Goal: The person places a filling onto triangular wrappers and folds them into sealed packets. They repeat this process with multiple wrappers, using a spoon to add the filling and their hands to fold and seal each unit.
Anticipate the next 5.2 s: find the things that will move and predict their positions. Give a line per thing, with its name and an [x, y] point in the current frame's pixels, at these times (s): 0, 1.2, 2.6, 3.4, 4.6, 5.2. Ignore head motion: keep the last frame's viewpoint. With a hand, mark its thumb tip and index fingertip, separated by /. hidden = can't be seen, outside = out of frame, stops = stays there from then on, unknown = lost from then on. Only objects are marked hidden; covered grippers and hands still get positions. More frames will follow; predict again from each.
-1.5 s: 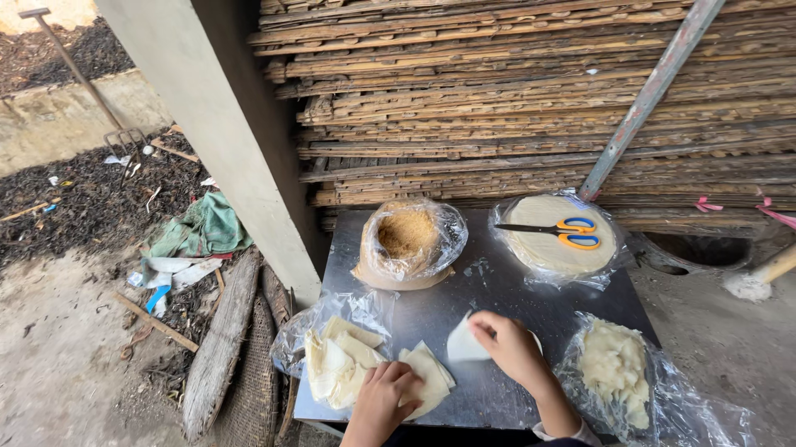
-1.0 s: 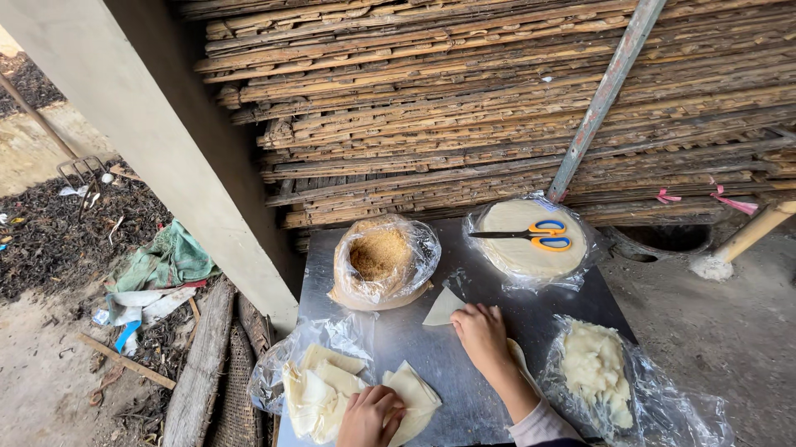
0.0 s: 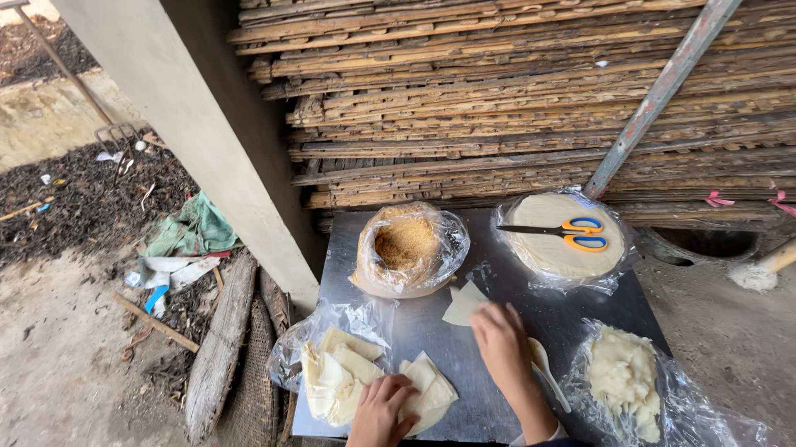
pale triangular wrapper: [464, 312] [464, 314] [468, 331] [472, 324] stops
pale triangular wrapper: hidden hidden hidden [474, 378] [477, 350] [477, 350]
white soup spoon: [545, 368] [545, 368] [545, 368] [545, 368] [536, 350] [551, 350]
left hand: [414, 421]/[414, 391] [400, 385]/[404, 370] [422, 415]/[420, 392] [475, 389]/[472, 364] [446, 387]/[449, 367] [423, 412]/[418, 395]
right hand: [473, 321]/[474, 317] [476, 315]/[476, 311] [476, 353]/[474, 342] [491, 375]/[495, 368] [508, 380]/[510, 356] [501, 378]/[506, 360]

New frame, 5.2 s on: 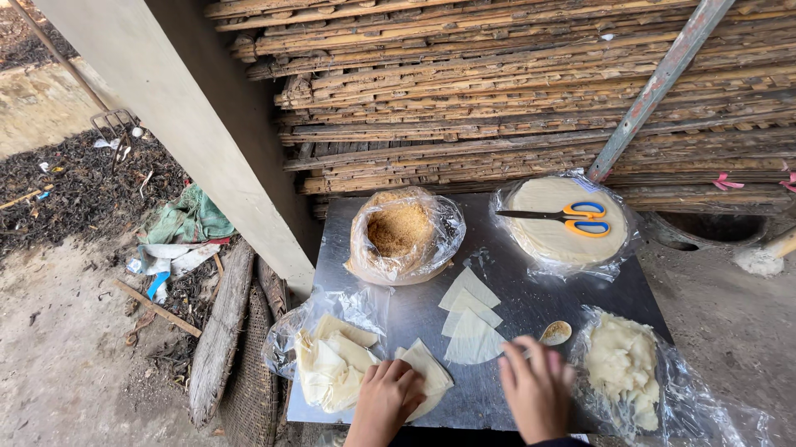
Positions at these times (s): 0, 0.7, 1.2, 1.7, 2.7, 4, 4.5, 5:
pale triangular wrapper: hidden [418, 382] [418, 386] [423, 388] [471, 355] [479, 353] stops
pale triangular wrapper: hidden hidden hidden hidden hidden [453, 372] [479, 401] [482, 403]
left hand: [421, 399]/[415, 382] [411, 384]/[410, 381] [406, 386]/[407, 378] [415, 392]/[414, 386] [416, 406]/[417, 394] [416, 398]/[408, 371] [465, 409]/[457, 368] [468, 394]/[472, 375]
right hand: [500, 365]/[504, 348] [430, 387]/[427, 375] [432, 377]/[435, 376] [430, 403]/[431, 384] [474, 378]/[480, 374] [454, 371]/[454, 371] [484, 397]/[478, 392] [493, 390]/[495, 386]

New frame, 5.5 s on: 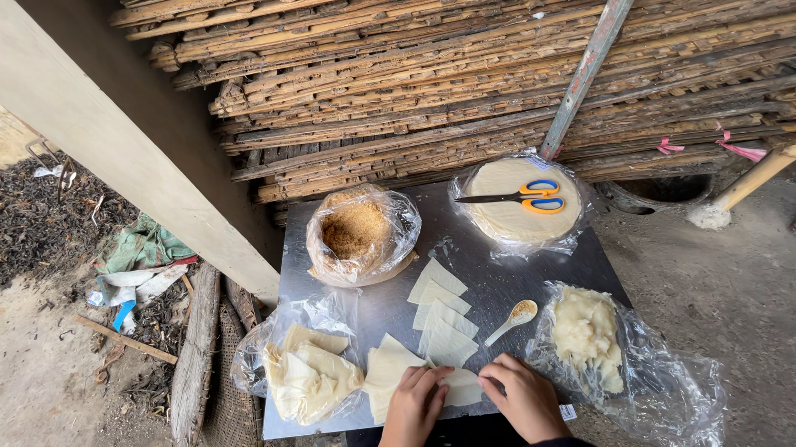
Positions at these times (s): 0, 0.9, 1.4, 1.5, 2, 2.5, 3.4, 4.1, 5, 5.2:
pale triangular wrapper: [460, 387] [456, 394] [456, 398] [452, 394] [459, 387] [449, 385] [448, 376] [464, 377] stops
pale triangular wrapper: hidden hidden hidden hidden hidden hidden hidden hidden [434, 377] [460, 340]
left hand: [446, 388]/[449, 368] [441, 403]/[442, 362] [438, 395]/[449, 362] [437, 383]/[450, 354] [428, 369]/[434, 351] [425, 384]/[425, 364] [403, 380]/[398, 374] [389, 376]/[389, 356] [425, 391]/[422, 368] [440, 395]/[436, 381]
right hand: [480, 381]/[482, 376] [466, 376]/[462, 367] [474, 392]/[467, 372] [474, 390]/[467, 366] [483, 384]/[485, 356] [450, 368]/[452, 358] [452, 354]/[456, 349] [480, 354]/[482, 340] [451, 382]/[451, 375] [479, 358]/[479, 347]

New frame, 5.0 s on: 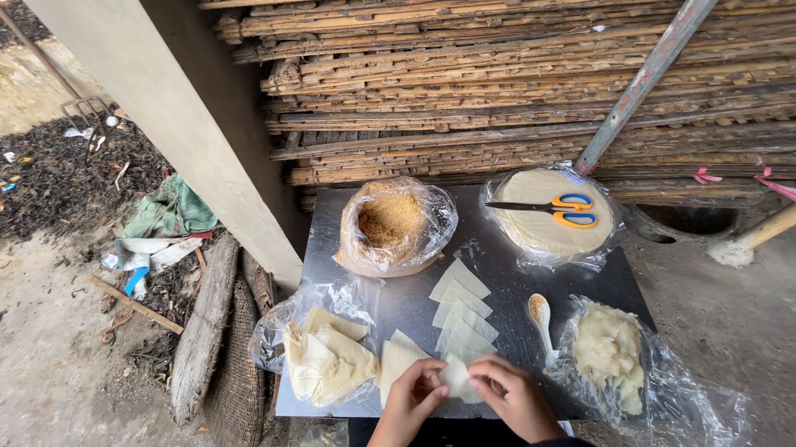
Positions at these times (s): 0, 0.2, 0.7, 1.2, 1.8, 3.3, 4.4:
pale triangular wrapper: [455, 376] [486, 342] [517, 353] [478, 393] [486, 409] [492, 415] [492, 415]
left hand: [446, 390]/[444, 367] [461, 395]/[458, 381] [464, 394]/[462, 388] [456, 414]/[460, 380] [460, 424]/[462, 417] [457, 416]/[460, 407] [481, 413]/[456, 367]
right hand: [473, 384]/[474, 376] [504, 362]/[505, 352] [531, 359]/[527, 356] [504, 417]/[502, 405] [503, 433]/[502, 422] [609, 409]/[606, 382] [509, 409]/[478, 374]

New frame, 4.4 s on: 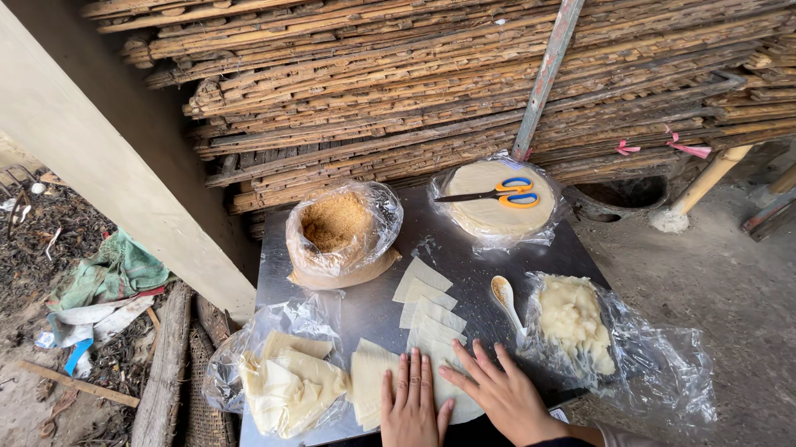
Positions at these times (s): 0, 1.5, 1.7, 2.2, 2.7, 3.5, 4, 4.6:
left hand: [452, 400]/[421, 359] [450, 399]/[417, 358] [449, 398]/[417, 359] [451, 402]/[418, 362] [427, 376]/[419, 358] [421, 374]/[418, 361] [421, 375]/[417, 358] [432, 376]/[413, 340]
right hand: [477, 390]/[442, 361] [476, 352]/[427, 334] [464, 351]/[422, 327] [485, 324]/[448, 293] [471, 352]/[463, 335] [598, 393]/[574, 356] [598, 380]/[572, 348] [557, 357]/[535, 328]

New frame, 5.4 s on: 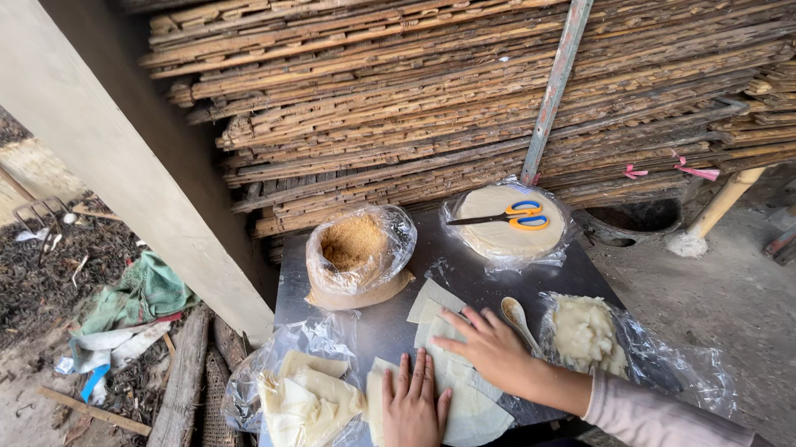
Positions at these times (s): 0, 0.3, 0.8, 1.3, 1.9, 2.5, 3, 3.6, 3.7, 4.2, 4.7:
left hand: [449, 391]/[424, 357] [446, 386]/[425, 356] [442, 374]/[425, 363] stops
right hand: [478, 352]/[438, 332] [470, 350]/[431, 327] [474, 345]/[429, 320] [473, 339]/[432, 323] [463, 313]/[427, 292] [457, 301]/[427, 279] [451, 289]/[445, 275] [444, 280]/[436, 273] [450, 284]/[434, 277] [450, 297]/[432, 277] [490, 294]/[469, 280]

